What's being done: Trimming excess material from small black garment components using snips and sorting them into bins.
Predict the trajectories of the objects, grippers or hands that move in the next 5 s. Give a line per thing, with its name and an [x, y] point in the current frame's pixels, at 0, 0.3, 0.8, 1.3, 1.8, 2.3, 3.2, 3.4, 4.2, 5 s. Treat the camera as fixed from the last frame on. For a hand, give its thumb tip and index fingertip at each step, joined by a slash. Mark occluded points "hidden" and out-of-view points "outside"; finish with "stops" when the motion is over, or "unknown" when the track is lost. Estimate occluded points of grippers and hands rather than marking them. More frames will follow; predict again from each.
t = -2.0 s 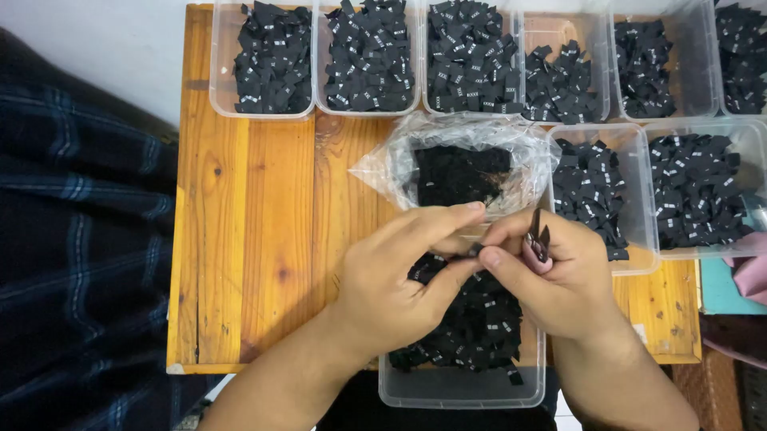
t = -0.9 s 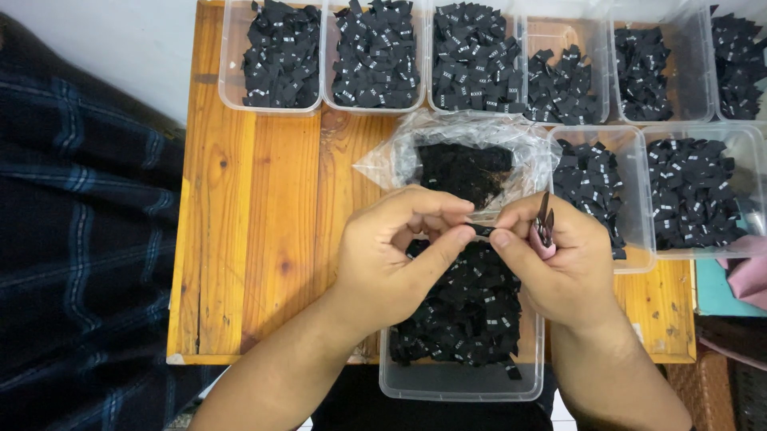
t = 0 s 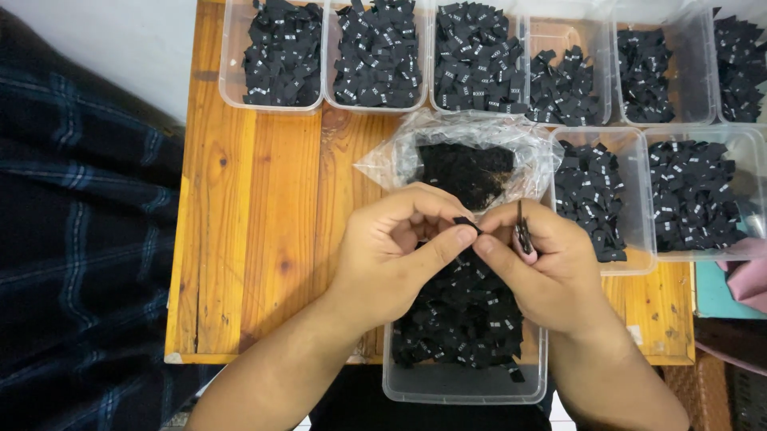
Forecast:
pink-handled thread snips: [524, 236] [523, 237] [547, 236] [547, 239] [543, 241] [542, 242] [535, 240] [507, 238] [494, 244] [493, 245]
small black fabric label: [467, 224] [458, 223] [481, 235] [468, 236] [478, 233] [476, 233] [458, 221] [447, 216] [454, 223] [456, 225]
left hand: [470, 233]/[467, 224] [463, 232]/[450, 224] [475, 232]/[486, 216] [479, 246]/[476, 232] [474, 241]/[479, 226] [477, 240]/[480, 230] [461, 225]/[463, 228] [450, 220]/[450, 222] [458, 227]/[458, 229] [460, 228]/[461, 234]
right hand: [480, 240]/[483, 233] [480, 240]/[478, 231] [495, 231]/[495, 222] [494, 235]/[494, 228] [490, 241]/[492, 230] [492, 237]/[493, 233] [498, 248]/[492, 225] [500, 251]/[475, 224] [481, 254]/[465, 229] [481, 251]/[466, 232]

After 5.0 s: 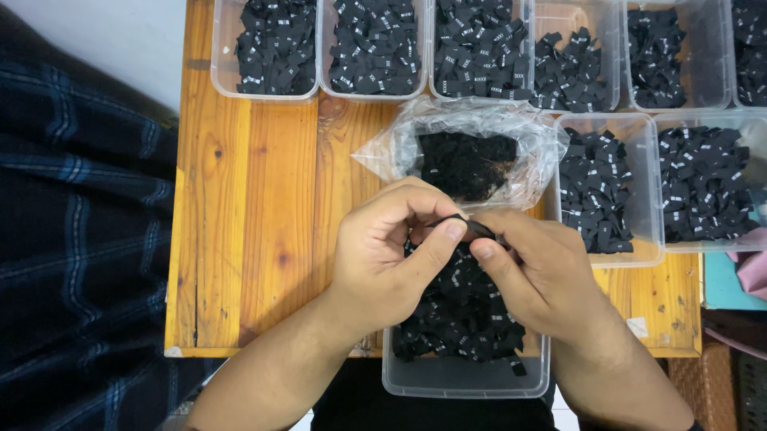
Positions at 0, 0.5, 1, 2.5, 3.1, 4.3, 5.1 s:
pink-handled thread snips: [494, 237] [500, 237] [498, 236] [539, 232] [592, 200] [595, 222] [621, 206]
small black fabric label: [454, 218] [462, 222] [466, 221] [479, 232] [523, 202] hidden hidden
left hand: [458, 220]/[459, 227] [461, 227]/[468, 216] [464, 227]/[471, 210] [471, 238]/[478, 195] [385, 194]/[424, 190] [360, 72]/[363, 70] [409, 268]/[402, 293]
right hand: [481, 243]/[466, 225] [488, 248]/[472, 223] [486, 244]/[466, 219] [491, 235]/[494, 234] [542, 206]/[541, 201] [555, 219]/[554, 173] [575, 188]/[587, 160]

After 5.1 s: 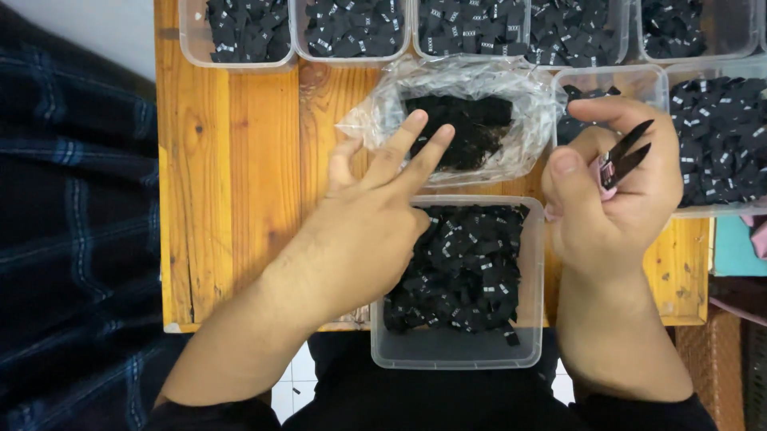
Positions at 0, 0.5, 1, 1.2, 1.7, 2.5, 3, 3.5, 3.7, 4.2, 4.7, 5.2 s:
pink-handled thread snips: [615, 165] [575, 184] [540, 194] [538, 196] [547, 179] [543, 186] [533, 198] [490, 201] [487, 204] stops
small black fabric label: hidden hidden [463, 194] [467, 194] [480, 174] [476, 183] [452, 167] [439, 173] [438, 176] [441, 181] stops
left hand: [394, 239]/[388, 265] [450, 235]/[446, 229] [462, 212]/[445, 211] [463, 208]/[455, 201] [466, 190]/[472, 187] [472, 194]/[481, 172] [444, 168]/[447, 175] [432, 176]/[445, 183] [431, 181]/[447, 188] [436, 183]/[448, 189] stops
right hand: [565, 147]/[580, 115] [519, 188]/[512, 155] [482, 201]/[479, 178] [477, 202]/[478, 182] [491, 182]/[497, 175] [490, 185]/[493, 183] [486, 198]/[483, 182] [483, 215]/[476, 195] [480, 220]/[473, 197] stops

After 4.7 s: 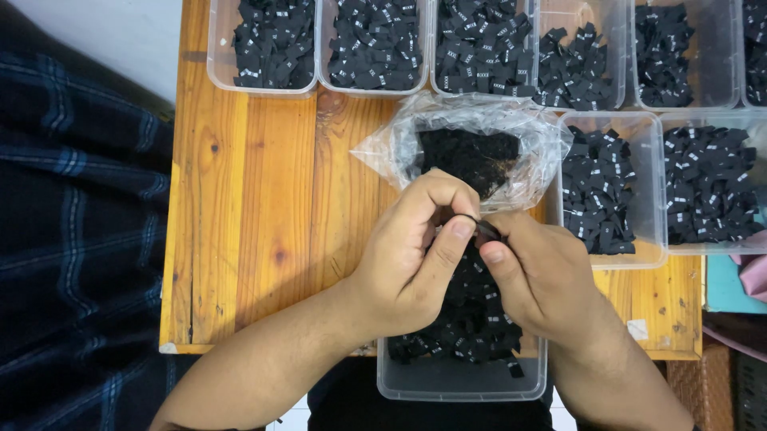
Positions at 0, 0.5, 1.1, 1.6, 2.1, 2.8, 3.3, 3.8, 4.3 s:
pink-handled thread snips: [494, 235] [494, 235] [494, 233] [494, 233] [494, 236] [495, 237] [499, 232] [548, 239] [544, 242]
small black fabric label: [467, 215] [468, 216] [467, 214] [468, 215] [473, 226] [474, 227] [478, 228] [485, 231] [483, 234]
left hand: [464, 221]/[472, 226] [464, 219]/[471, 228] [464, 218]/[470, 226] [463, 218]/[470, 226] [465, 228]/[468, 232] [468, 227]/[473, 234] [470, 225]/[474, 229] [485, 242]/[494, 194] [484, 242]/[494, 191]
right hand: [493, 248]/[481, 231] [492, 248]/[480, 228] [492, 246]/[482, 232] [494, 246]/[482, 230] [490, 250]/[478, 230] [490, 250]/[474, 230] [502, 241]/[492, 236] [506, 227]/[509, 220] [504, 234]/[506, 222]

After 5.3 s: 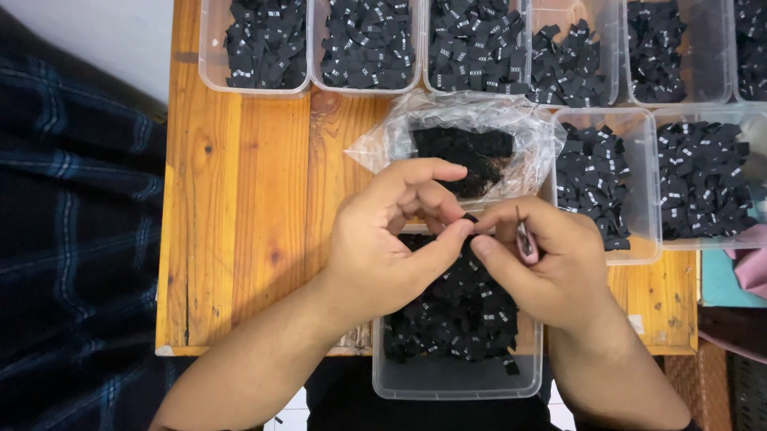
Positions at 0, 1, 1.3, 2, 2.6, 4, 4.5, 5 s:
pink-handled thread snips: [525, 238] [541, 227] [545, 225] [493, 224] [486, 226] stops
small black fabric label: [470, 219] [484, 224] [485, 222] [450, 204] [451, 208] [457, 212] [457, 218] [457, 219]
left hand: [467, 223]/[462, 175] [479, 233]/[488, 216] [479, 234]/[488, 215] [443, 204]/[445, 216] [447, 211]/[450, 221] [455, 214]/[454, 224] [454, 216]/[453, 228] [451, 218]/[451, 230]
right hand: [477, 237]/[481, 231] [499, 223]/[498, 225] [501, 223]/[500, 220] [484, 232]/[467, 208] [477, 236]/[460, 212] [481, 232]/[461, 215] [480, 235]/[462, 218] [479, 240]/[461, 220]

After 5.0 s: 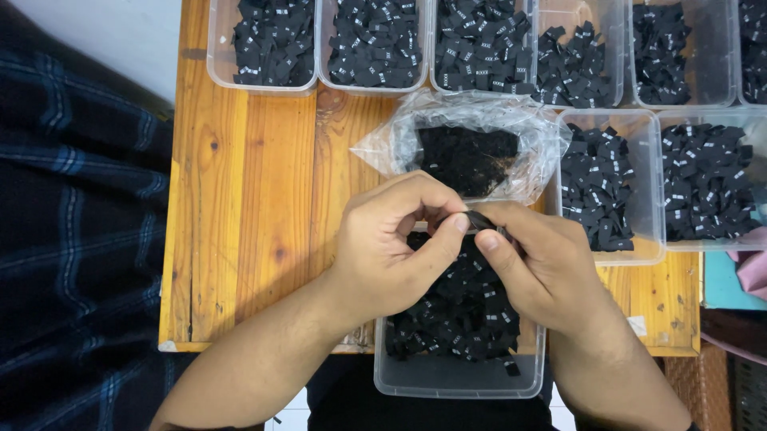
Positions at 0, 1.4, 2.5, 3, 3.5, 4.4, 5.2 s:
pink-handled thread snips: [490, 224] [514, 205] [643, 191] [660, 194] [667, 195] [668, 186] [695, 176]
left hand: [459, 213]/[459, 225] [466, 209]/[475, 197] [457, 69]/[471, 55] [482, 91]/[489, 101] [488, 38]/[472, 52] [514, 4]/[504, 31] [465, 244]/[475, 243]
right hand: [485, 237]/[467, 217] [513, 218]/[491, 205] [619, 191]/[590, 174] [625, 185]/[605, 169] [639, 184]/[612, 169] [639, 172]/[625, 156] [658, 172]/[634, 137]

